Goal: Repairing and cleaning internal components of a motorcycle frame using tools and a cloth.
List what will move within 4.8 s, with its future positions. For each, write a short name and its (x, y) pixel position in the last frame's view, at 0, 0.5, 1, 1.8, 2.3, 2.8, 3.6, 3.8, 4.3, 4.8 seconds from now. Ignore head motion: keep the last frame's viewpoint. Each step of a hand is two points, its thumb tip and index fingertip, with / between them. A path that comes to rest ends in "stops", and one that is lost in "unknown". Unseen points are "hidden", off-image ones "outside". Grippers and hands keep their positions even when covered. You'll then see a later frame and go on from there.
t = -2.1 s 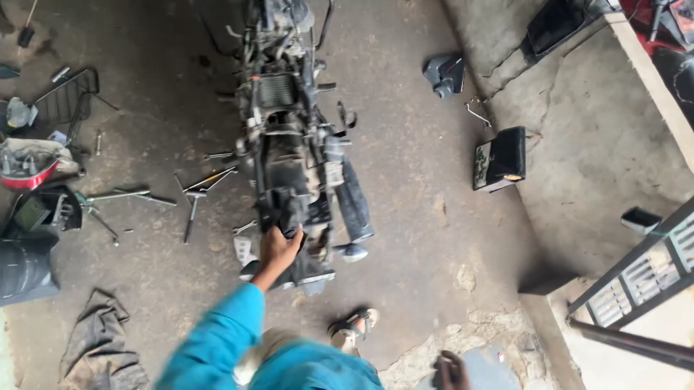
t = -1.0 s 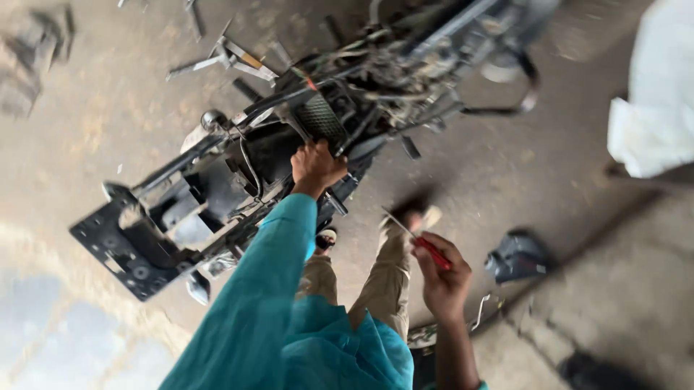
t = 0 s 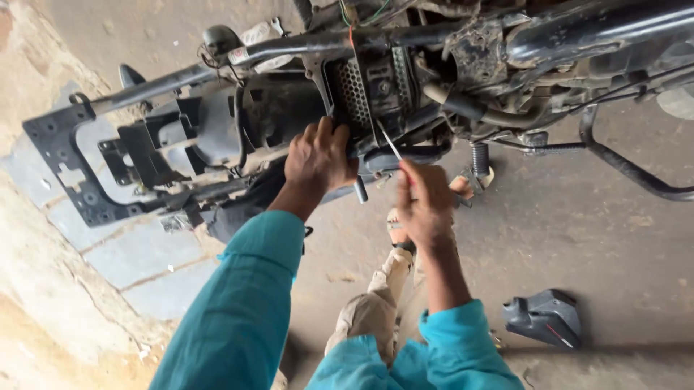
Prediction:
red-handled flat screwdriver: (401, 160) (400, 156) (403, 159) (409, 155) (425, 148) (383, 71) (380, 62) (381, 61) (394, 43) (377, 23)
dark grey cloth: (241, 208) (247, 210) (248, 210) (252, 206) (253, 207) (248, 196) (247, 188) stops
left hand: (351, 159)/(342, 138) (353, 158)/(342, 136) (354, 159)/(342, 140) (351, 159)/(342, 140) (351, 158)/(342, 138) (349, 153)/(339, 137) (347, 147)/(340, 136) (344, 147)/(341, 131) (341, 149)/(336, 132) (345, 155)/(340, 127)
right hand: (401, 171)/(405, 161) (402, 167)/(404, 157) (407, 168)/(407, 158) (416, 153)/(413, 165) (438, 149)/(432, 148) (384, 83)/(391, 63) (397, 88)/(387, 59) (383, 71)/(387, 53) (399, 46)/(398, 43) (386, 28)/(382, 22)

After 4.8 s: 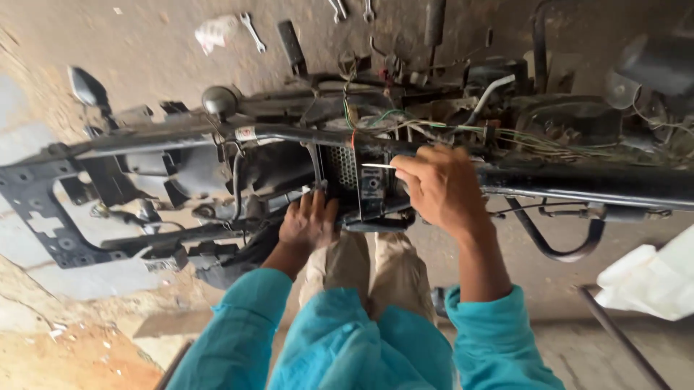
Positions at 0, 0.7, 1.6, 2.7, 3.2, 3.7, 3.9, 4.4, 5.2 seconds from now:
red-handled flat screwdriver: (393, 167) (411, 150) (390, 149) (408, 162) (395, 160) (373, 164) (387, 161) (401, 159) (402, 155)
dark grey cloth: (245, 253) (254, 251) (262, 249) (265, 236) (264, 239) (264, 241) (264, 239) (260, 243) (265, 232)
left hand: (335, 225)/(333, 201) (347, 223)/(338, 203) (343, 219)/(335, 203) (350, 213)/(340, 191) (351, 214)/(336, 197) (345, 219)/(337, 197) (342, 215)/(337, 195) (350, 216)/(336, 202) (343, 212)/(336, 196)
right hand: (400, 174)/(397, 167) (438, 152)/(418, 145) (407, 160)/(397, 148) (415, 172)/(416, 166) (398, 167)/(400, 161) (376, 180)/(377, 165) (402, 177)/(394, 161) (415, 170)/(408, 162) (409, 161)/(408, 148)

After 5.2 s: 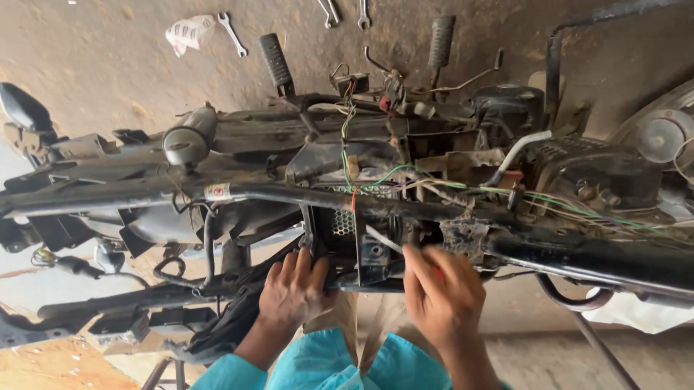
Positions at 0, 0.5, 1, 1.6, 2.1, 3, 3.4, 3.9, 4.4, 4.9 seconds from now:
red-handled flat screwdriver: (402, 250) (413, 229) (412, 231) (426, 238) (417, 244) (415, 243) (415, 240) (414, 242) (417, 239) (416, 231)
dark grey cloth: (233, 320) (235, 315) (233, 330) (228, 339) (233, 338) (232, 336) (229, 334) (227, 332) (231, 326) (230, 325)
left hand: (328, 285)/(320, 268) (332, 284)/(324, 268) (343, 287)/(324, 270) (336, 286)/(322, 274) (333, 288)/(321, 274) (335, 286)/(321, 271) (334, 285)/(320, 266) (335, 284)/(318, 269) (335, 278)/(319, 263) (330, 278)/(317, 264)
right hand: (410, 258)/(411, 245) (419, 237)/(406, 229) (424, 230)/(418, 228) (431, 243)/(424, 240) (428, 241)/(424, 241) (426, 250)/(418, 242) (422, 246)/(419, 242) (423, 247)/(416, 242) (424, 239)/(419, 237) (423, 234)/(417, 230)

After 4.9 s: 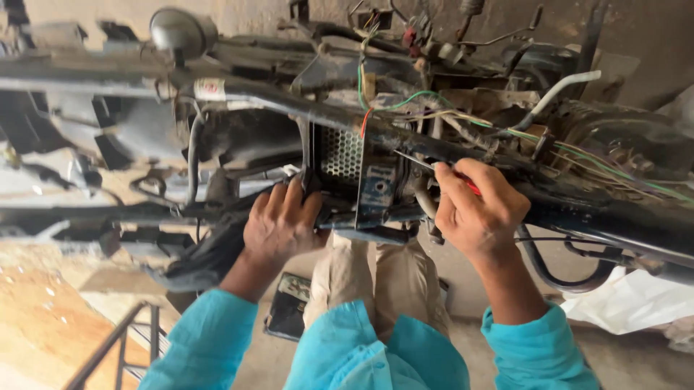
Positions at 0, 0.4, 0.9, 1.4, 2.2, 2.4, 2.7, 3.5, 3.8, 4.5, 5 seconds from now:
red-handled flat screwdriver: (437, 170) (436, 170) (443, 166) (443, 183) (483, 165) (449, 171) (459, 159) (450, 155) (453, 151) (458, 154) (447, 150)
dark grey cloth: (206, 256) (210, 248) (207, 255) (336, 225) (353, 214) (352, 220) (353, 218) (348, 214) stops
left hand: (325, 220)/(313, 201) (331, 217)/(315, 196) (334, 217)/(316, 192) (342, 146)/(336, 145) (365, 130)/(425, 122) (365, 135)/(418, 129) (364, 135)/(415, 137) (359, 136)/(398, 128) (356, 140)/(386, 132) (353, 141)/(385, 141) (353, 138)/(384, 138)
right hand: (444, 175)/(439, 168) (441, 171)/(438, 169) (451, 166)/(445, 165) (452, 188)/(446, 180) (492, 168)/(495, 160) (471, 175)/(462, 160) (476, 168)/(461, 154) (471, 161)/(450, 150) (470, 163)/(456, 149) (475, 157)/(457, 148) (466, 162)/(441, 143)

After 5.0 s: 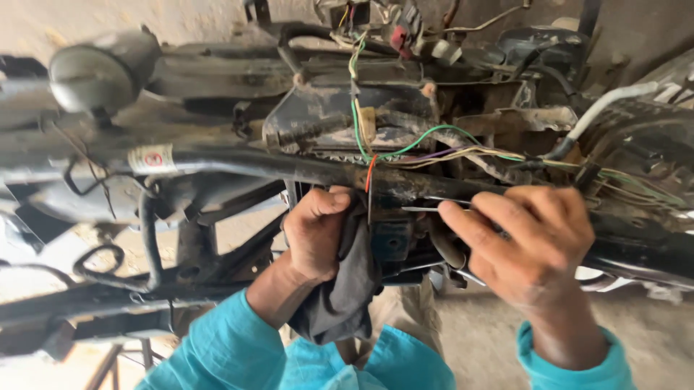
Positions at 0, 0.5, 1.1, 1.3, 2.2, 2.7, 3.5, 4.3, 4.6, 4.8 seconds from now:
red-handled flat screwdriver: (447, 210) (429, 203) (419, 206) (422, 207) (428, 239) (379, 267) (392, 255) (396, 257) (577, 254) (579, 246)
dark grey cloth: (345, 284) (341, 276) (342, 286) (341, 284) (339, 286) (341, 300) (348, 302) (335, 287) (343, 283) (343, 280)
left hand: (335, 194)/(370, 190) (332, 196)/(361, 192) (335, 198)/(363, 186) (334, 196)/(364, 189) (344, 226)/(350, 219) (323, 251)/(395, 210) (334, 199)/(368, 180) (317, 197)/(355, 186) (306, 177)/(358, 173) (307, 180)/(364, 169)
right hand: (469, 220)/(440, 205) (454, 221)/(433, 202) (439, 214)/(415, 204) (430, 218)/(410, 204) (443, 252)/(433, 243) (386, 302)/(384, 283) (396, 282)/(402, 262) (409, 288)/(409, 268) (560, 264)/(575, 256) (559, 245)/(579, 240)

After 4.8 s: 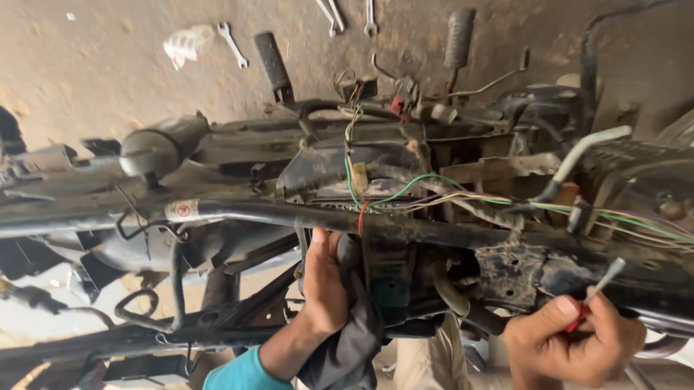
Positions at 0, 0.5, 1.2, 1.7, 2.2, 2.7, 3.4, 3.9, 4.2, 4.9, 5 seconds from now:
red-handled flat screwdriver: (591, 297) (579, 308) (565, 337) (556, 338) (446, 363) (374, 374) (386, 376) (375, 387) (371, 372) (361, 330) (366, 334)
dark grey cloth: (349, 325) (363, 292) (312, 375) (289, 370) (277, 374) hidden hidden hidden hidden hidden hidden
left hand: (318, 227)/(371, 218) (386, 299)/(392, 278) (407, 307)/(397, 297) (384, 303)/(383, 284) (299, 363)/(281, 360) (299, 325)/(289, 330) (298, 313)/(292, 321) (294, 314)/(288, 317) (292, 314)/(287, 317) stops
right hand: (569, 295)/(592, 291) (559, 308)/(586, 301) (553, 343)/(572, 329) (546, 337)/(561, 324) outside/(449, 373) outside/(380, 380) (395, 389)/(391, 371) outside outside (371, 337)/(370, 350) (369, 348)/(376, 351)

